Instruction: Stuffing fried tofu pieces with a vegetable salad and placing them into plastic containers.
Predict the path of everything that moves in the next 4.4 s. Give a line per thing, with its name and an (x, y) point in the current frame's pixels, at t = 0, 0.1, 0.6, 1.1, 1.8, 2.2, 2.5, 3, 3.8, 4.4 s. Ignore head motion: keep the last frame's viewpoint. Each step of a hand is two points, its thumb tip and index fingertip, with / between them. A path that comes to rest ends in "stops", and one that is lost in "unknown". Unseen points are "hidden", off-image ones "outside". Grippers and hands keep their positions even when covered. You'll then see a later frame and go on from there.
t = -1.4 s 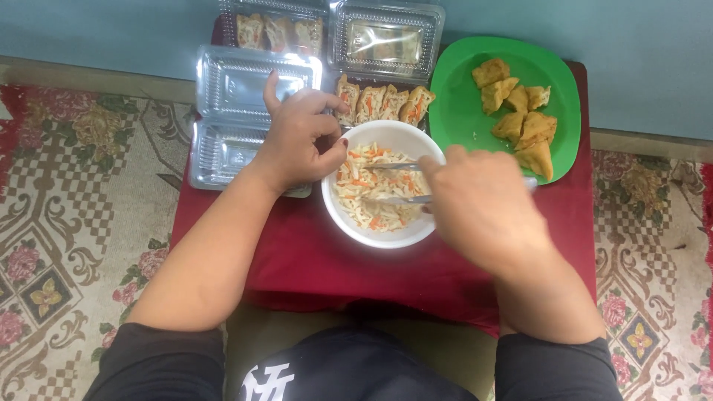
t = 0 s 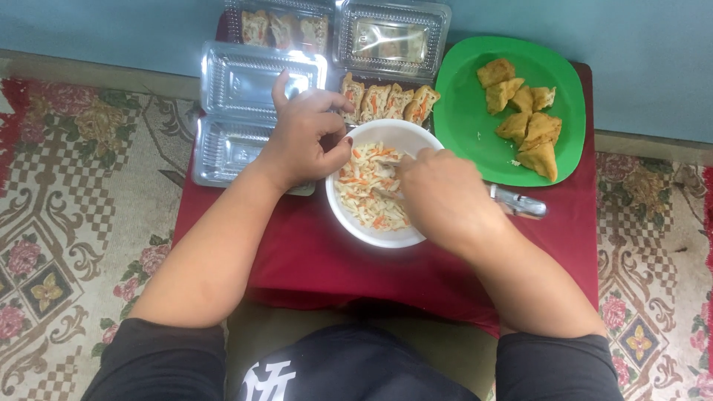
metal tongs: (457, 192) (447, 186) (494, 202) (442, 195) (456, 182) (461, 182) (488, 200) (436, 183) (469, 195) (467, 189)
left hand: (345, 142)/(333, 149) (346, 144)/(334, 150) (345, 143)/(333, 150) (344, 142)/(332, 150) (347, 146)/(336, 151) (347, 144)/(337, 152) (349, 144)/(336, 154) (347, 141)/(337, 148) (355, 126)/(339, 137) (378, 232)/(360, 139)
right hand: (410, 188)/(417, 172) (409, 186)/(405, 168) (431, 219)/(431, 180) (394, 193)/(392, 180) (411, 184)/(414, 159) (410, 193)/(407, 182) (430, 210)/(422, 186) (388, 204)/(376, 162) (467, 206)/(446, 175) (475, 203)/(454, 163)

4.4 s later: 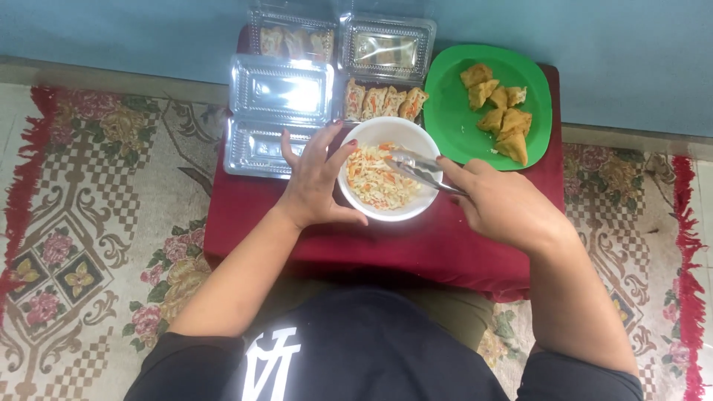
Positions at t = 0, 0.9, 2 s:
metal tongs: (455, 186) (437, 196) (444, 201)
left hand: (374, 225)/(358, 141) (371, 230)/(360, 152) (372, 231)/(361, 155)
right hand: (461, 199)/(443, 163) (420, 206)/(414, 180) (433, 210)/(419, 184)

